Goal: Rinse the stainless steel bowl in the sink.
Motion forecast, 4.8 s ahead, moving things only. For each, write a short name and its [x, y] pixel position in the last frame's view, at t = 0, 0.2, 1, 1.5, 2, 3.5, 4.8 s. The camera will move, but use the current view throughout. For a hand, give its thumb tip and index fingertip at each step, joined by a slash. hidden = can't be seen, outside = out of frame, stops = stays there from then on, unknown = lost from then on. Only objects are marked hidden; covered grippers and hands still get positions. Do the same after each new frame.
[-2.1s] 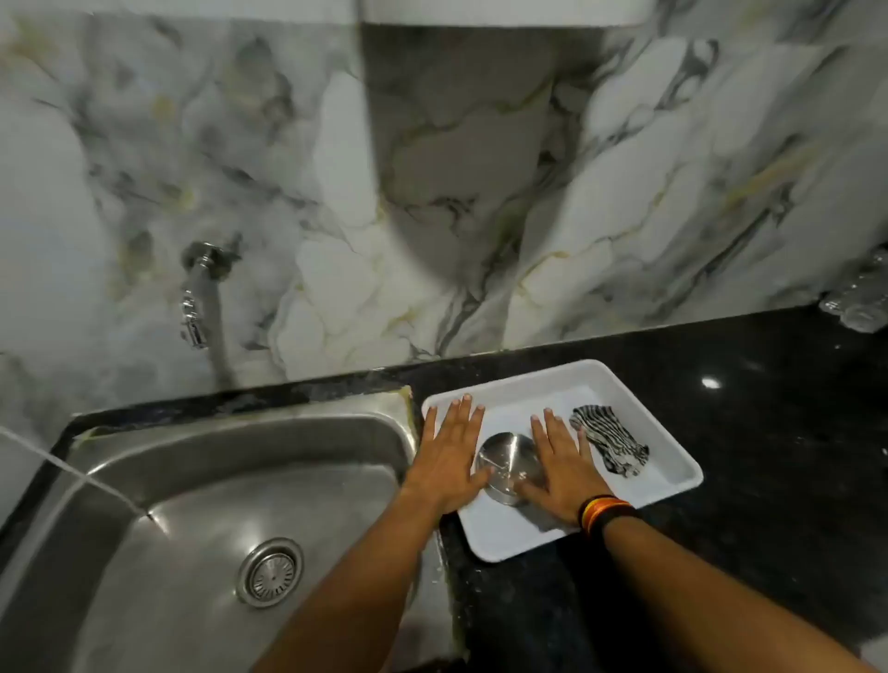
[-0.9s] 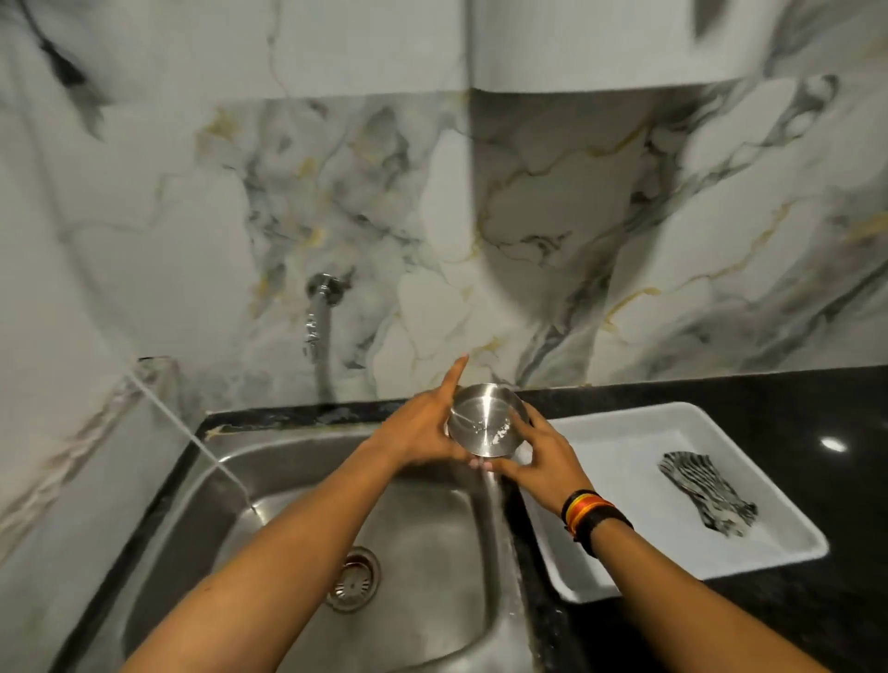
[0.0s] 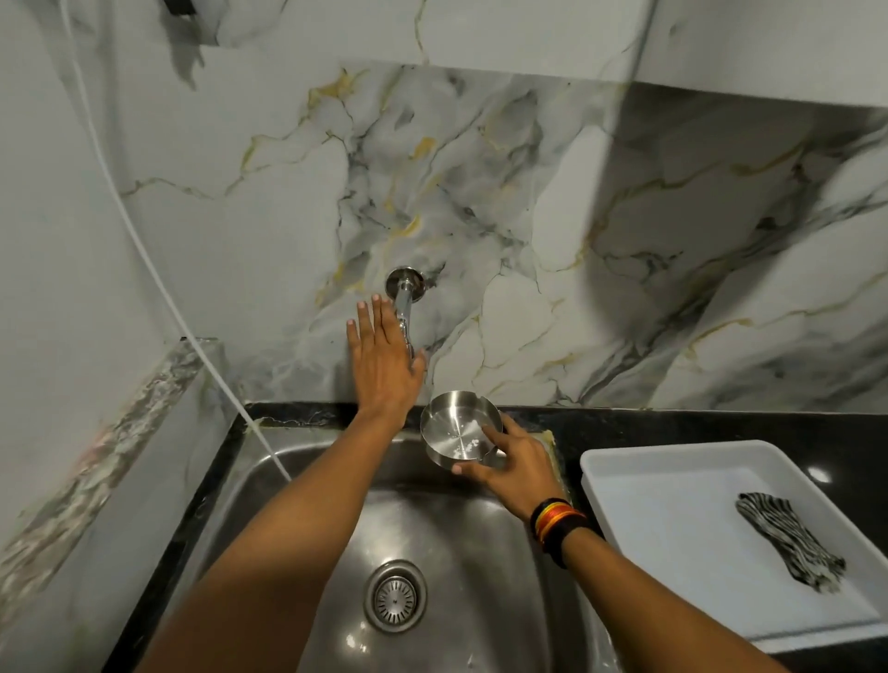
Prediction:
stainless steel bowl: [461, 429] [441, 430] [410, 417] [422, 408] [425, 407] [430, 400] [502, 510]
left hand: [426, 350]/[380, 301] [425, 350]/[374, 292] [419, 350]/[397, 283] [437, 336]/[403, 285] [434, 336]/[399, 288] [434, 337]/[406, 288] [447, 345]/[428, 290]
right hand: [454, 466]/[473, 420] [435, 466]/[455, 420] [395, 448]/[418, 421] [404, 435]/[430, 409] [399, 432]/[425, 411] [404, 423]/[432, 405] [497, 554]/[516, 547]

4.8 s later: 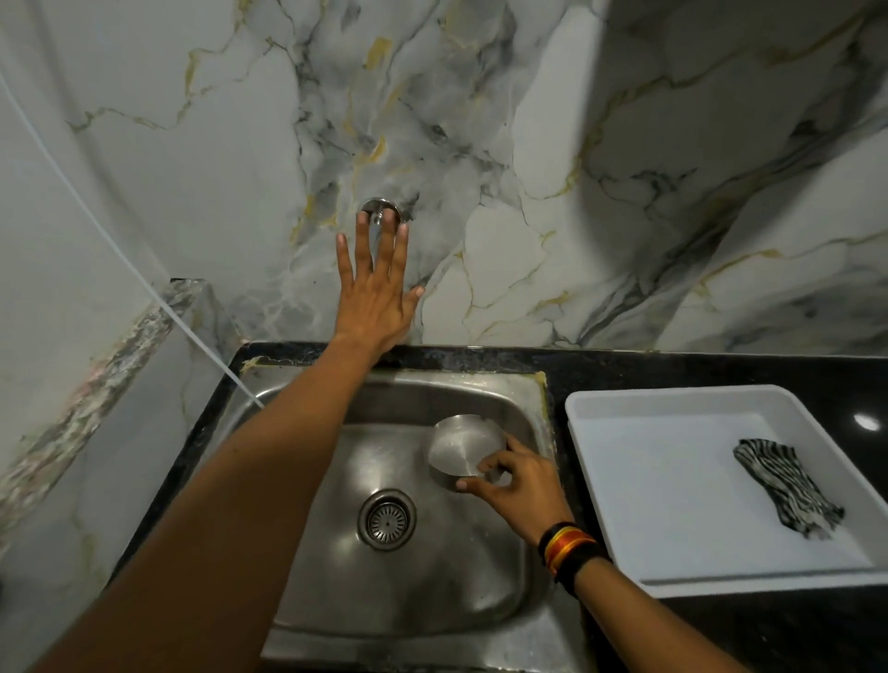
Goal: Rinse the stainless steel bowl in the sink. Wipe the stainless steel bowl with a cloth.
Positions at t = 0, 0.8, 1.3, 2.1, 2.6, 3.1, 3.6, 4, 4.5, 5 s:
stainless steel bowl: [466, 448] [438, 437] [435, 451] [458, 454] [438, 467] [467, 401] [460, 410] [504, 428] [613, 456] [650, 473]
black and white striped cloth: [788, 486] [788, 486] [788, 486] [788, 486] [788, 486] [788, 486] [788, 486] [788, 486] [788, 486] [778, 461]
left hand: [419, 282]/[394, 222] [422, 289]/[404, 229] [423, 291]/[404, 230] [426, 295]/[407, 234] [425, 297]/[407, 234] [427, 332]/[408, 263] [482, 474]/[436, 327] [536, 489]/[460, 341] [658, 516]/[566, 379] [696, 530]/[598, 397]
right hand: [457, 488]/[480, 483] [474, 433]/[438, 460] [470, 447]/[440, 471] [491, 447]/[458, 466] [473, 457]/[445, 479] [452, 446]/[484, 445] [497, 422]/[510, 375] [591, 409]/[621, 363] [755, 475]/[772, 435] [785, 486]/[777, 453]

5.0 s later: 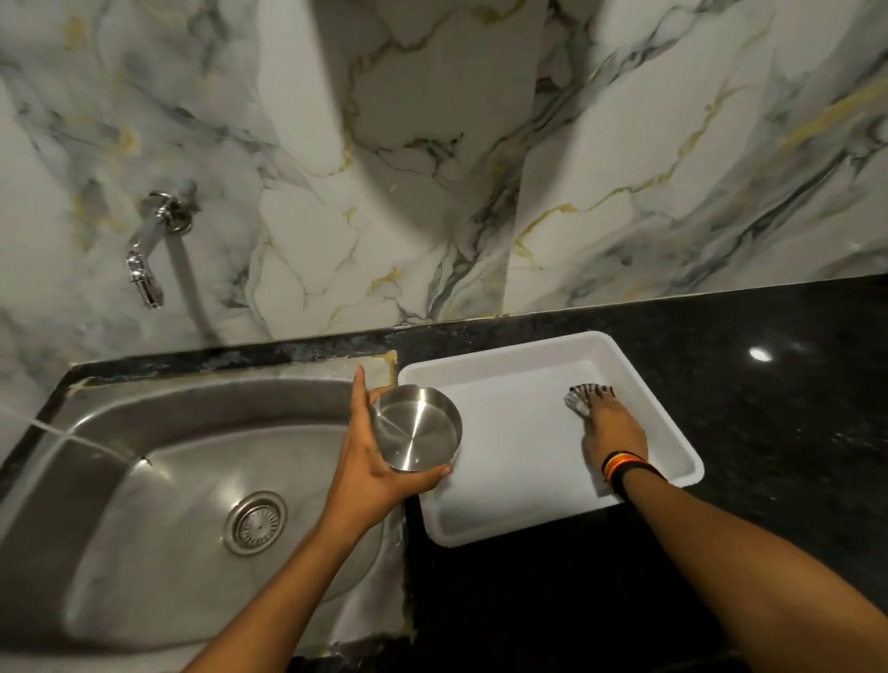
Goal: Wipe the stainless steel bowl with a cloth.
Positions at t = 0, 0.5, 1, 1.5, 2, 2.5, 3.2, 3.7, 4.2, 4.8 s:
stainless steel bowl: [415, 429] [300, 442] [200, 462] [163, 441] [179, 427] [177, 434] [162, 417] [161, 417] [162, 404] [178, 423]
black and white striped cloth: [588, 400] [372, 381] [149, 455] [130, 451] [108, 487] [115, 434] [106, 419] [142, 440] [64, 458] [138, 474]
left hand: [454, 474]/[367, 364] [342, 488]/[245, 373] [243, 521]/[156, 383] [208, 504]/[95, 362] [220, 494]/[123, 352] [212, 487]/[125, 344] [194, 483]/[103, 339] [195, 479]/[125, 341] [216, 458]/[93, 338] [212, 492]/[125, 343]
right hand: [597, 420]/[593, 392] [398, 374]/[391, 361] [218, 473]/[211, 452] [234, 461]/[184, 421] [201, 477]/[213, 476] [206, 433]/[179, 405] [203, 456]/[145, 420] [213, 454]/[221, 439] [140, 429]/[107, 397] [224, 459]/[203, 464]

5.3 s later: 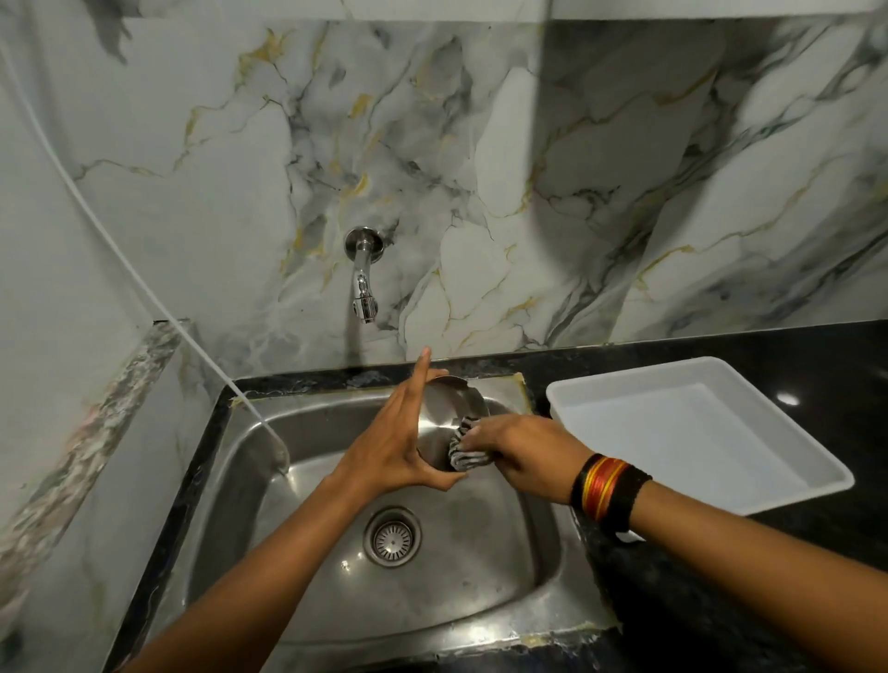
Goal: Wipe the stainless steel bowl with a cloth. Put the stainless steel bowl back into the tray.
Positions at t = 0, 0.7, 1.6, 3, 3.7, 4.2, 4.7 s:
stainless steel bowl: [450, 419] [402, 361] [411, 374] [416, 381] [567, 414] [670, 404] [644, 423]
black and white striped cloth: [468, 445] [452, 385] [457, 382] [491, 364] [716, 388] [788, 423] [788, 423]
left hand: [469, 481]/[424, 344] [422, 380]/[346, 316] [434, 396]/[359, 329] [428, 419]/[369, 328] [605, 452]/[506, 364] [708, 445]/[612, 353] [694, 465]/[611, 377]
right hand: [497, 453]/[459, 446] [459, 420]/[454, 351] [461, 420]/[468, 346] [512, 395]/[505, 338] [728, 407]/[718, 387] [714, 385]/[702, 367] [666, 423]/[649, 407]

